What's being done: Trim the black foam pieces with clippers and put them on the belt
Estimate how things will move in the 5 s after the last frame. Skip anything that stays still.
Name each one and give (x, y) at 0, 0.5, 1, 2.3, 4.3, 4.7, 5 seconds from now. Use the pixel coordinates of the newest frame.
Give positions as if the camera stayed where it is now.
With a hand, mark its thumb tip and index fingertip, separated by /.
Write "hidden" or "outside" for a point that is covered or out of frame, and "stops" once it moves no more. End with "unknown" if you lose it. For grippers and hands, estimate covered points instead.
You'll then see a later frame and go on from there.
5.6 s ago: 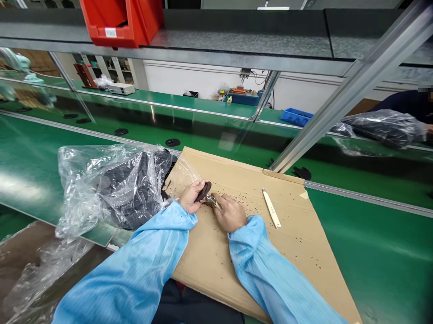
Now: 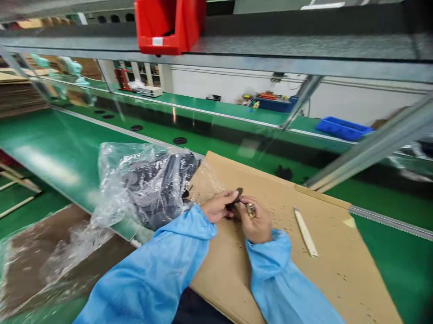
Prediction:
small metal clippers: (251, 210) (250, 213) (260, 204) (267, 171) (262, 197) (275, 211) (266, 211)
black oval foam assembly: (234, 199) (240, 202) (234, 194) (225, 155) stops
black curved pronged piece: (284, 172) (284, 172) (284, 172) (273, 168) (227, 193) (239, 195) (236, 192)
black oval foam piece: hidden hidden hidden hidden (245, 188) (257, 202) (249, 204)
left hand: (239, 191)/(239, 197) (239, 194)/(240, 207) (235, 190)/(227, 186) (237, 193)/(235, 191) (238, 195)/(229, 186) (242, 199)/(235, 191) (238, 189)/(235, 186)
right hand: (241, 203)/(240, 200) (243, 206)/(239, 203) (250, 200)/(249, 196) (265, 172)/(269, 170) (250, 193)/(251, 183) (266, 206)/(265, 200) (258, 206)/(255, 200)

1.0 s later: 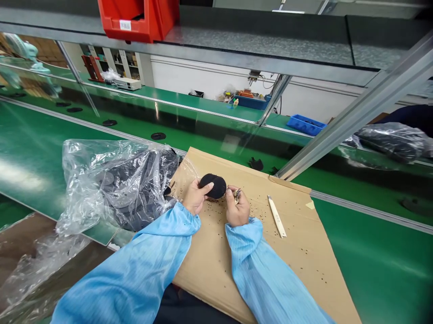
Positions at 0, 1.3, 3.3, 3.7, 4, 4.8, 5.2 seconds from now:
small metal clippers: (237, 194) (245, 163) (239, 187) (250, 199) (242, 200) (243, 201) (238, 201)
black oval foam assembly: (212, 186) (203, 149) stops
black curved pronged piece: (256, 164) (250, 160) (207, 186) (217, 187) (214, 184) (220, 193) (220, 193)
black oval foam piece: hidden hidden (224, 180) (235, 193) (228, 195) (232, 195) (227, 193)
left hand: (215, 183)/(207, 179) (217, 186)/(215, 184) (218, 188)/(210, 180) (221, 190)/(215, 183) (217, 181)/(215, 179) (227, 202)/(224, 188) (226, 199)/(225, 192)
right hand: (228, 191)/(228, 187) (243, 164)/(247, 163) (228, 185)/(229, 175) (243, 195)/(241, 190) (236, 196)/(233, 191) (234, 195)/(232, 192) (230, 196)/(229, 190)

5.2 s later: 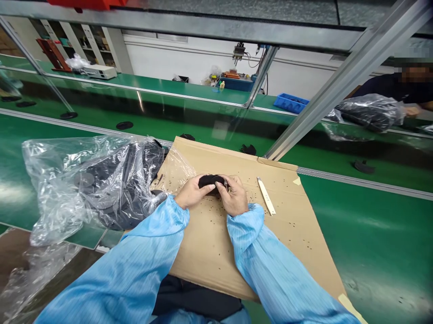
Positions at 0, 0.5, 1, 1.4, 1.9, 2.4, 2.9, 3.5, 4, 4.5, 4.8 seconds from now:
small metal clippers: (227, 186) (226, 188) (229, 188) (220, 192) (221, 188) (213, 184) (213, 183) (221, 182) (210, 188) (208, 192) (207, 192)
black curved pronged piece: (206, 181) (204, 180) (206, 181) (207, 177) (202, 174) (201, 174) (201, 175) (200, 172) (195, 180) (196, 184) (197, 183)
black oval foam piece: (216, 180) (214, 181) (215, 184) (206, 181) (200, 178) (199, 177) (199, 178) (198, 175) (193, 182) (195, 185) (195, 185)
left hand: (215, 186)/(214, 179) (213, 184)/(211, 178) (215, 187)/(210, 181) (209, 176)/(208, 177) (203, 170)/(202, 174) (201, 170)/(200, 173) (202, 170)/(200, 173) (201, 168)/(198, 167) (200, 170)/(201, 170) (202, 173)/(202, 173) (202, 173)/(203, 173)
right hand: (219, 182)/(217, 176) (214, 187)/(213, 178) (215, 185)/(217, 185) (213, 189)/(210, 181) (212, 187)/(221, 174) (210, 188)/(212, 176) (214, 186)/(212, 176) (217, 185)/(217, 175) (208, 192)/(206, 181) (207, 195)/(205, 185) (208, 196)/(205, 186)

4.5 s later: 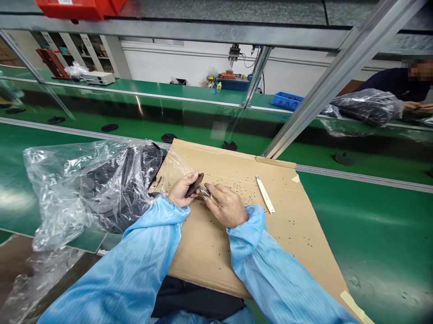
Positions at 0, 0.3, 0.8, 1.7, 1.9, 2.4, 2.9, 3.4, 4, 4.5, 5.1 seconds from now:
small metal clippers: (206, 193) (205, 192) (207, 195) (223, 185) (223, 172) (218, 133) (222, 142) (234, 160) (232, 185) (217, 190) (214, 189)
black curved pronged piece: (195, 184) (195, 184) (198, 188) (197, 186) (195, 178) (184, 133) stops
black oval foam piece: (194, 186) (194, 186) (196, 190) (204, 189) (201, 179) (185, 134) stops
black curved pronged piece: (229, 146) (229, 146) (229, 146) (229, 146) (229, 146) (222, 146) (218, 146) (220, 164) (197, 180) stops
left hand: (200, 174)/(200, 173) (200, 174)/(201, 174) (202, 176)/(202, 176) (209, 183)/(205, 175) (202, 173)/(199, 170) (205, 172)/(200, 170) (208, 174)/(204, 173) (207, 172)/(205, 173) (200, 173)/(197, 171) stops
right hand: (205, 196)/(203, 186) (206, 197)/(203, 186) (213, 200)/(205, 192) (212, 189)/(214, 181) (213, 177)/(215, 173) (218, 139)/(218, 133) (217, 146)/(222, 138) (222, 159)/(229, 154) (223, 188)/(227, 176) (213, 195)/(214, 183) (215, 194)/(213, 184)

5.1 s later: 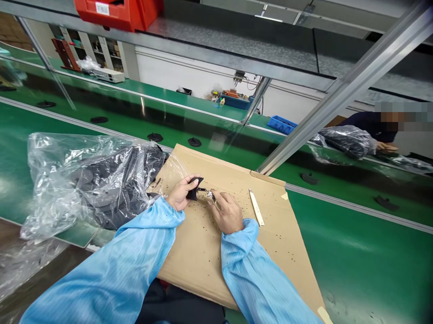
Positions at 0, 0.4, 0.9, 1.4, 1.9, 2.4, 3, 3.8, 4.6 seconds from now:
small metal clippers: (211, 196) (212, 197) (212, 198) (211, 203) (208, 209) (204, 203) stops
black curved pronged piece: (194, 187) (195, 188) (195, 187) (199, 184) (195, 184) (195, 192) (195, 194) stops
left hand: (201, 181)/(199, 176) (202, 181)/(199, 176) (202, 181)/(198, 175) (204, 186)/(197, 179) (195, 178)/(194, 175) (200, 185)/(203, 183) (202, 188)/(204, 186) stops
right hand: (211, 200)/(211, 191) (218, 203)/(211, 193) (212, 202)/(210, 192) (207, 207)/(206, 193) (205, 210)/(203, 195) (203, 207)/(202, 194) (203, 209)/(201, 196) (206, 211)/(202, 197) (207, 211)/(200, 199)

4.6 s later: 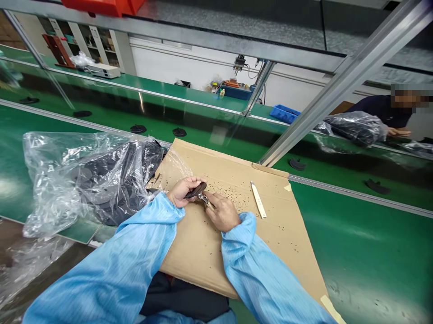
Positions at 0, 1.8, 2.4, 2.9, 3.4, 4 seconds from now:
small metal clippers: (205, 200) (189, 157) (207, 191) (221, 184) (218, 189) (224, 183)
black curved pronged piece: (196, 191) (192, 177) (190, 171) (193, 174) (196, 183) (198, 177)
black oval foam piece: hidden (170, 163) (200, 176) (206, 180) stops
left hand: (202, 183)/(204, 181) (197, 167)/(200, 171) (198, 172)/(197, 170) (202, 175)/(200, 171) (199, 170)/(206, 179) (206, 181)/(206, 175)
right hand: (208, 205)/(201, 193) (179, 157)/(179, 153) (205, 188)/(201, 185) (211, 182)/(214, 176) (215, 187)/(211, 184) (214, 180)/(216, 176)

